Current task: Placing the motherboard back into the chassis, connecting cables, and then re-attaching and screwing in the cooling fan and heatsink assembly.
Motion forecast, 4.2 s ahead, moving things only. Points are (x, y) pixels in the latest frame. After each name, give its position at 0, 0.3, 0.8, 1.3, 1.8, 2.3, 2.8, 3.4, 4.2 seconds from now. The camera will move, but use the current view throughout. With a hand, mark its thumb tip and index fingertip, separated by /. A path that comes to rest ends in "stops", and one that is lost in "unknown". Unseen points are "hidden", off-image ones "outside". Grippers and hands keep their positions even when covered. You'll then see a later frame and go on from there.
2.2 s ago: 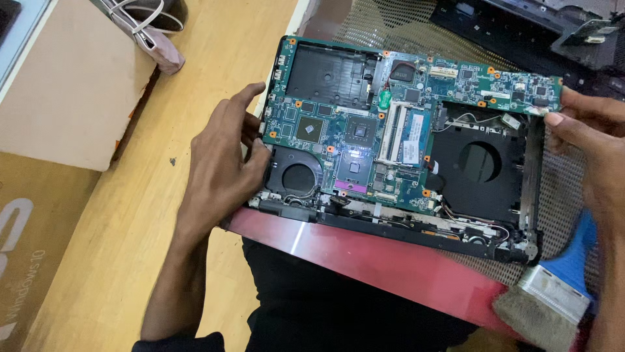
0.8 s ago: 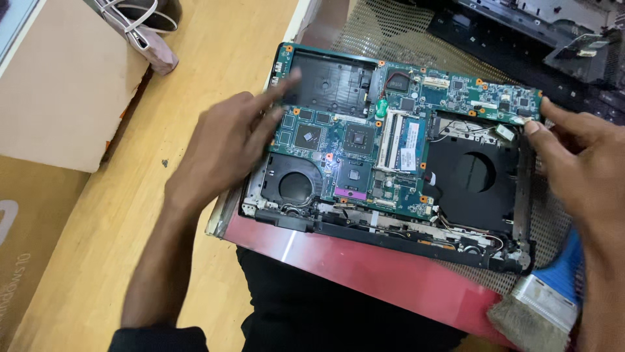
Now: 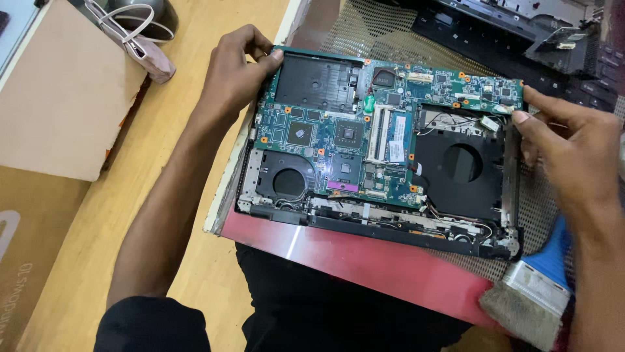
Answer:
left hand: (279, 55)/(272, 56) (280, 54)/(270, 58) (280, 70)/(270, 79) (269, 157)/(252, 96) (303, 224)/(280, 164) (298, 223)/(282, 174) (326, 216)/(324, 205) (315, 234)/(329, 205) (247, 146)/(253, 131)
right hand: (514, 114)/(523, 84) (514, 115)/(523, 86) (548, 106)/(541, 93) (391, 218)/(404, 140) (393, 207)/(396, 155) (391, 206)/(393, 154) (391, 206)/(393, 156) (391, 208)/(395, 155) (392, 202)/(415, 153)

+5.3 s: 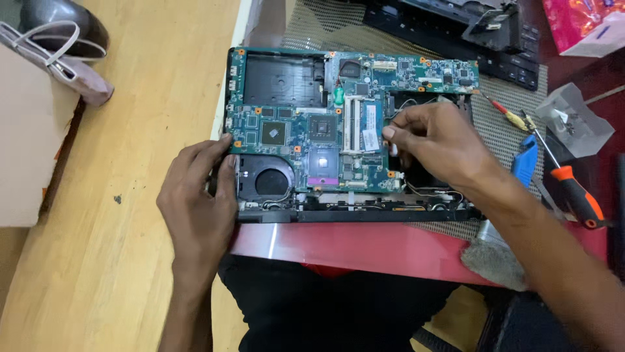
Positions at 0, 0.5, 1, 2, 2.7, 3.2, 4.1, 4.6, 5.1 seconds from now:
left hand: (227, 157)/(229, 137) (231, 155)/(236, 138) (229, 156)/(232, 136) (228, 158)/(228, 140) (223, 158)/(222, 130) (223, 161)/(228, 129) (225, 160)/(235, 131) (225, 157)/(237, 130) (406, 80)/(417, 35)
right hand: (384, 132)/(391, 152) (399, 134)/(392, 133) (544, 43)/(539, 39) (456, 102)/(463, 62) (455, 94)/(466, 73) (450, 92)/(462, 71) (458, 97)/(454, 90) (459, 90)/(458, 93) (453, 93)/(454, 89)

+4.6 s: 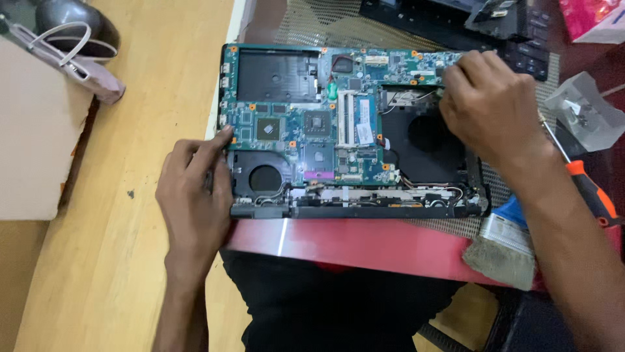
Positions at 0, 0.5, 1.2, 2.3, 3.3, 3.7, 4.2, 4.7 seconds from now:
left hand: (218, 154)/(228, 128) (402, 72)/(413, 24) (430, 87)/(435, 45) (429, 89)/(413, 70) (437, 85)/(431, 57) (216, 118)/(216, 96) (235, 188)/(217, 163) (325, 203)/(314, 173)
right hand: (459, 81)/(457, 84) (452, 84)/(453, 80) (470, 82)/(461, 92) (451, 92)/(459, 102) (478, 63)/(481, 38) (481, 65)/(484, 53) (465, 62)/(462, 52) (448, 95)/(470, 61)

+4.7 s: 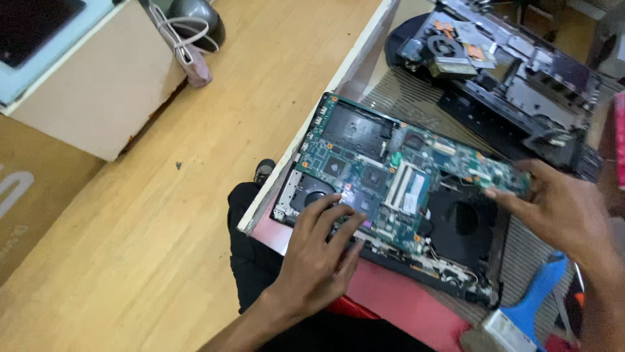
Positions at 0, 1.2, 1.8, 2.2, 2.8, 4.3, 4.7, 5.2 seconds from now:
green laptop motherboard: (390, 180) (390, 183) (390, 171) (389, 170) (388, 173) (387, 171) (391, 173) (394, 168)
left hand: (362, 240)/(363, 215) (365, 238)/(379, 167) (368, 229)/(384, 164) (368, 226)/(381, 160) (369, 224)/(372, 160) (326, 137)/(327, 116) (327, 141)/(333, 118) (376, 154)/(399, 126)
right hand: (490, 191)/(519, 170) (490, 202)/(497, 160) (431, 229)/(435, 218) (429, 256)/(432, 231) (411, 216)/(427, 194) (416, 186)/(436, 206) (492, 192)/(508, 218) (502, 185)/(500, 179)

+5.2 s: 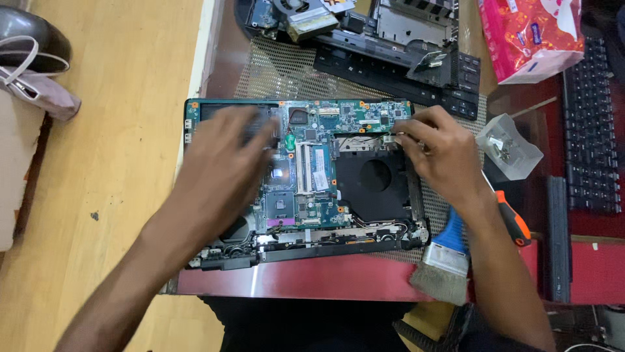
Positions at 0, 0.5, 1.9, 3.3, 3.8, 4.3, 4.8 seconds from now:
green laptop motherboard: (292, 164) (295, 173) (296, 175) stops
left hand: (268, 157)/(277, 119) (361, 131)/(370, 111) (361, 130)/(369, 112) (364, 134)/(381, 124) stops
right hand: (398, 136)/(396, 131) (397, 134)/(397, 132) (419, 131)/(414, 132) (398, 126)/(397, 129) (392, 129)/(396, 127) (396, 125)/(398, 122) (423, 128)/(417, 128)

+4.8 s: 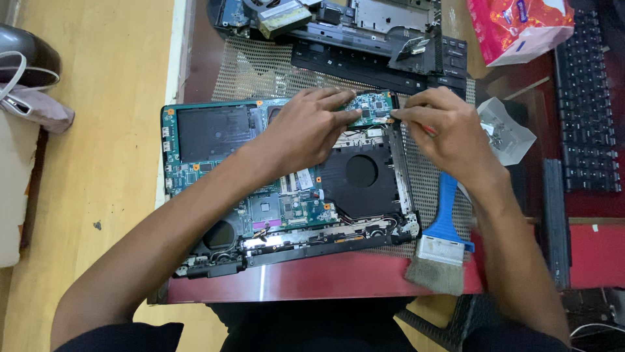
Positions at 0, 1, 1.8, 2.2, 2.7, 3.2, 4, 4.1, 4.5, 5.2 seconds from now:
left hand: (341, 126)/(360, 115) (335, 122)/(348, 113) (320, 117)/(322, 123) (320, 114)/(325, 116) (320, 112)/(326, 112) (330, 117)/(340, 113) (343, 128)/(360, 121) (341, 129)/(358, 118) (316, 114)/(342, 108) (321, 115)/(339, 121)
right hand: (404, 119)/(397, 120) (401, 113)/(384, 103) (398, 125)/(374, 99) (381, 135)/(357, 119) (398, 122)/(380, 109) (385, 122)/(373, 104) (374, 114)/(376, 117) (377, 111)/(378, 112) (392, 132)/(391, 134) (370, 136)/(370, 130)

